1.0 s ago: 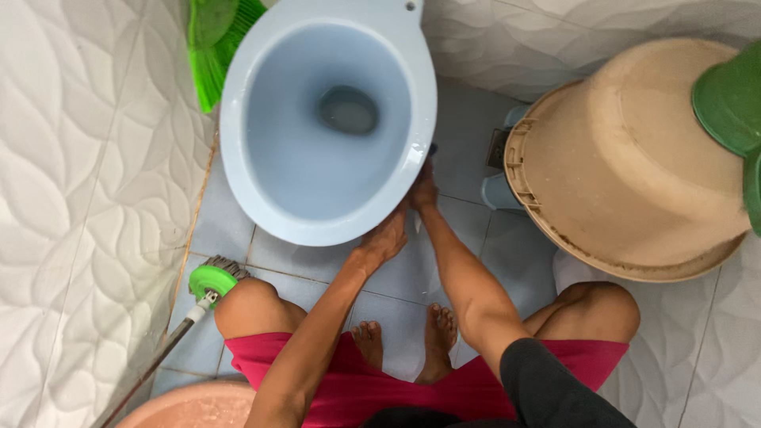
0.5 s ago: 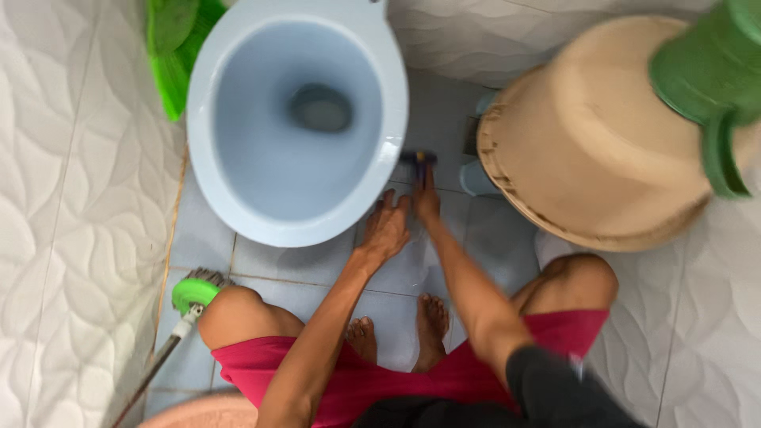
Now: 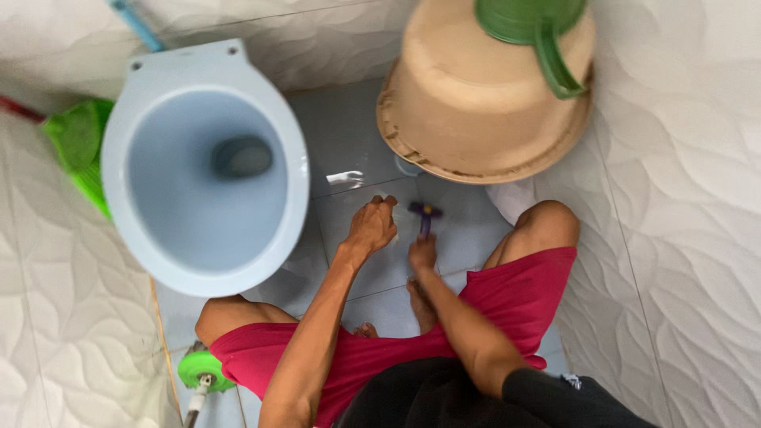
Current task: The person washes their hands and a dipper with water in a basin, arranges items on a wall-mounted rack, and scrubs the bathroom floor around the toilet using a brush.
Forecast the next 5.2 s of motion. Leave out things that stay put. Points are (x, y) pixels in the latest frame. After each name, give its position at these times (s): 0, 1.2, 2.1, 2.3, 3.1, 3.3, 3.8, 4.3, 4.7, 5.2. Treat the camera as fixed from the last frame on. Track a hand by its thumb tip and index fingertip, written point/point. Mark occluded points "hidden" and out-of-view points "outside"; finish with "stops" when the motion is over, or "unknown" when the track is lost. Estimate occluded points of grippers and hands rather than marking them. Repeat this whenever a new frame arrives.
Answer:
purple hand scrub brush: (426, 216) hidden (339, 266) (334, 294) (354, 227) (385, 191) (409, 190) (333, 239) (310, 241) (312, 222)
left hand: (386, 221)/(392, 202) (411, 211)/(409, 205) (328, 224)/(326, 214) (318, 217)/(318, 208) (312, 230)/(314, 230) (316, 223)/(311, 217) (312, 227)/(301, 217) (310, 222)/(308, 219) (284, 239)/(276, 233) (234, 274)/(216, 277)
right hand: (419, 224)/(425, 225) (390, 215)/(386, 215) (357, 261)/(361, 262) (349, 275)/(350, 273) (368, 218)/(369, 216) (388, 192)/(389, 192) (416, 186)/(416, 183) (352, 232)/(345, 232) (323, 228)/(325, 224) (322, 214)/(329, 210)

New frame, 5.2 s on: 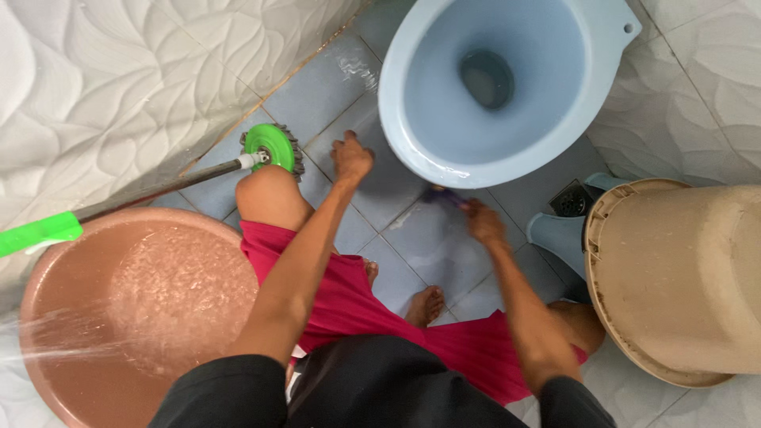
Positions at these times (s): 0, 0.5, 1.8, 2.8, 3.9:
purple hand scrub brush: (445, 196) hidden hidden (356, 126) hidden
left hand: (366, 152)/(352, 136) (346, 81)/(346, 79) (369, 98)/(364, 82) (375, 95)/(353, 88) (347, 86)/(334, 72)
right hand: (460, 204)/(463, 206) (365, 134)/(361, 115) (383, 166)/(388, 131) (356, 137)/(362, 123) (360, 151)/(361, 125)

